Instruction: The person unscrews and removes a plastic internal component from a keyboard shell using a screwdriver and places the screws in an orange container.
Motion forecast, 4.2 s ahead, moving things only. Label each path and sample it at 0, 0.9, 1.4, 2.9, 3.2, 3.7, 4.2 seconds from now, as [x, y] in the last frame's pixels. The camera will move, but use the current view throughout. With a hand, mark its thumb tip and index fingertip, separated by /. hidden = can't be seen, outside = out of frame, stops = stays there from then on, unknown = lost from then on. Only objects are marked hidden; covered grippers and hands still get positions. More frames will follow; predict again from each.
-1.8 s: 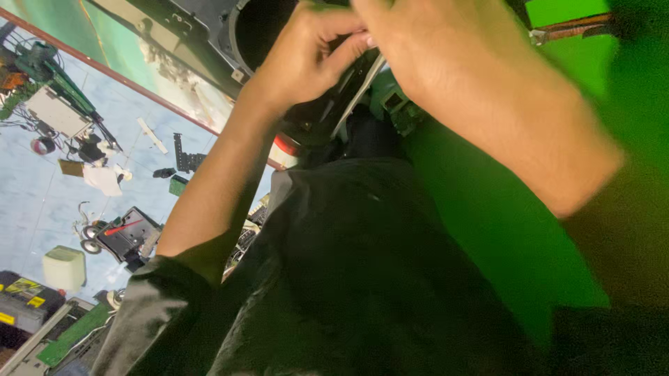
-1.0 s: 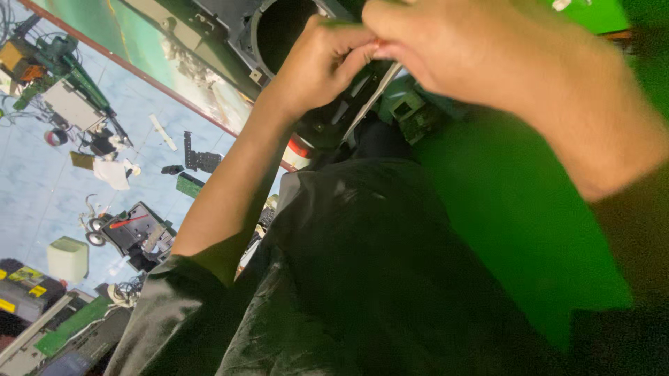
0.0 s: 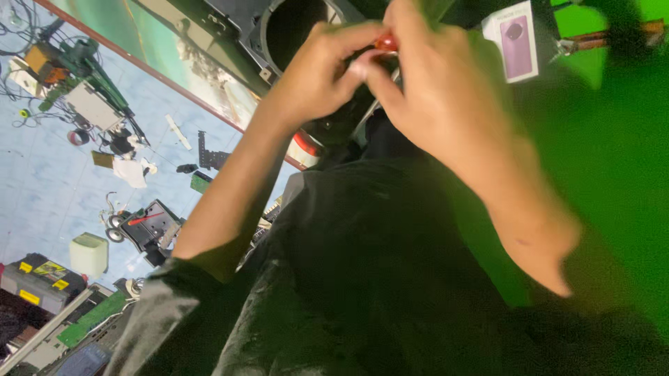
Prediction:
orange-handled screwdriver: [385, 44] [350, 86] [354, 97] [292, 92] [243, 104] [118, 136] [43, 118]
left hand: [376, 50]/[393, 31] [363, 93]/[348, 101] [363, 99]/[350, 105] [299, 93]/[304, 88] [259, 94]/[264, 110] [129, 123]/[149, 114] [45, 96]/[51, 70]
right hand: [373, 56]/[398, 18] [437, 66]/[443, 65] [438, 68]/[442, 60] [417, 37]/outside [355, 36]/outside [220, 16]/outside outside

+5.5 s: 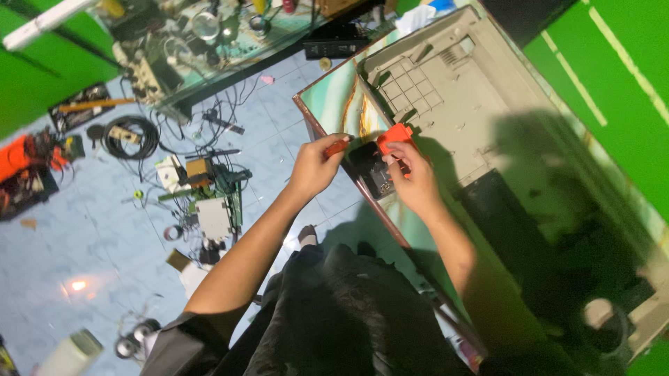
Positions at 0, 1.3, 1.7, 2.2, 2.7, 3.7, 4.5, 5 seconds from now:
orange-handled screwdriver: [332, 150] [345, 148] [337, 179] [357, 208] [371, 244] [357, 267] [265, 288] [248, 356]
small metal screw: hidden hidden [374, 188] [385, 222] [373, 208] [351, 183] [324, 207] [314, 259]
left hand: [341, 150]/[348, 136] [348, 156]/[358, 146] [355, 189]/[362, 185] [384, 220]/[383, 219] [373, 245]/[382, 241] [355, 177]/[361, 177] [315, 201]/[322, 204] [312, 253]/[318, 254]
right hand: [388, 160]/[389, 145] [378, 170]/[380, 161] [373, 195]/[386, 180] [381, 228]/[395, 212] [371, 256]/[381, 243] [346, 283]/[357, 272] [257, 290]/[267, 286] [242, 357]/[249, 352]

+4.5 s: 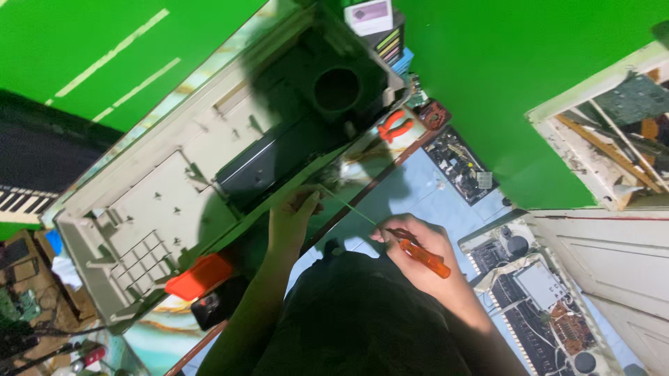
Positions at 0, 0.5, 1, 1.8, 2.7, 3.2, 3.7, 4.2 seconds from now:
orange-handled screwdriver: [387, 232] [456, 242] [505, 224] [561, 80] outside outside outside outside
small metal screw: [320, 188] [370, 192] [403, 183] [457, 76] outside hidden hidden hidden
left hand: [314, 196]/[318, 190] [363, 194]/[366, 188] [398, 184]/[400, 178] [453, 82]/[453, 70] [520, 2]/outside outside [476, 1]/outside outside
right hand: [390, 239]/[385, 230] [458, 248]/[452, 241] [507, 226]/[499, 226] [550, 79]/[545, 69] outside outside outside outside

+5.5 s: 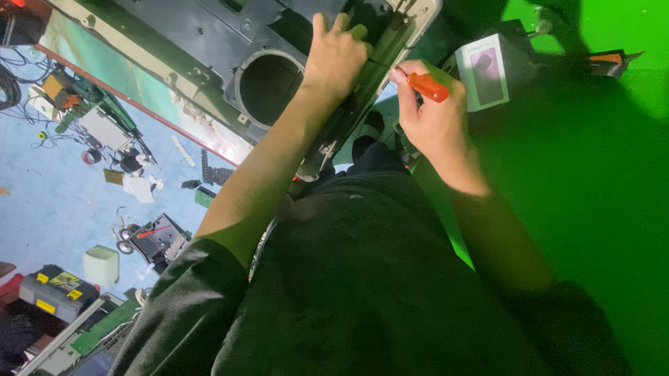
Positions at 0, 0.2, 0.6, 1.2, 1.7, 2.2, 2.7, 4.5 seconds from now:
orange-handled screwdriver: [411, 79] [411, 77] [409, 75] [401, 69] [391, 57] [382, 57] [384, 61] [373, 57]
left hand: [348, 61]/[354, 59] [350, 59]/[362, 52] [352, 59]/[362, 50] [356, 62]/[368, 53] [361, 70]/[368, 42] [369, 71]/[378, 57] [367, 70]/[376, 58] [367, 70]/[372, 65]
right hand: [397, 74]/[398, 74] [396, 72]/[396, 71] [395, 69]/[398, 70] [389, 67]/[389, 66] [378, 57]/[381, 57] [368, 65]/[373, 62] [371, 68]/[376, 65] [361, 84]/[359, 69]

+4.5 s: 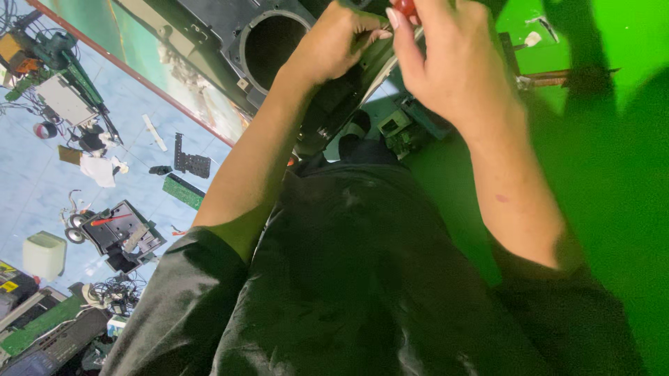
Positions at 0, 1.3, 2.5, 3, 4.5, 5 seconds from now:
left hand: [381, 36]/[386, 31] [382, 36]/[389, 28] [382, 44]/[390, 34] [384, 56]/[385, 44] [385, 44]/[391, 33] [392, 36]/[399, 22]
right hand: [402, 21]/[404, 2] [397, 20]/[405, 11] [400, 26]/[418, 3] [399, 46]/[394, 19] [405, 38]/[403, 10] [408, 26]/outside

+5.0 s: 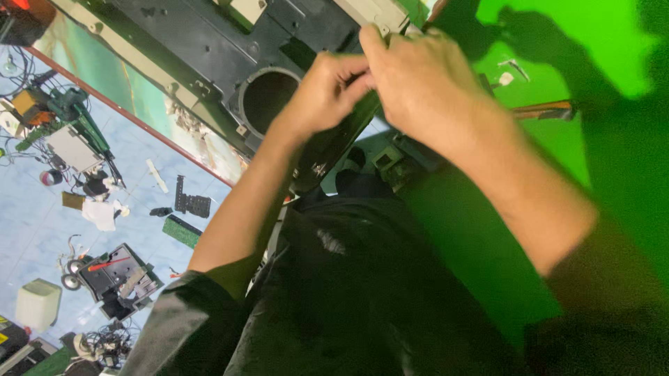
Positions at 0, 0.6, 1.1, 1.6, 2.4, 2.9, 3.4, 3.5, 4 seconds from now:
orange-handled screwdriver: hidden hidden hidden [402, 20] [334, 117] [200, 140] [69, 185] [52, 197] [6, 235]
left hand: [378, 81]/[383, 69] [377, 79]/[381, 69] [376, 80]/[381, 68] [365, 56]/[371, 36] [287, 116]/[303, 112] [194, 136]/[217, 130] [60, 175]/[89, 178] [39, 187]/[68, 183] [3, 221]/[28, 224]
right hand: [389, 72]/[382, 46] [386, 72]/[375, 52] [385, 74]/[379, 50] [422, 17]/[435, 7] [368, 106]/[365, 114] [277, 131]/[274, 134] [136, 152]/[139, 148] [108, 154]/[109, 151] [34, 152]/[44, 156]

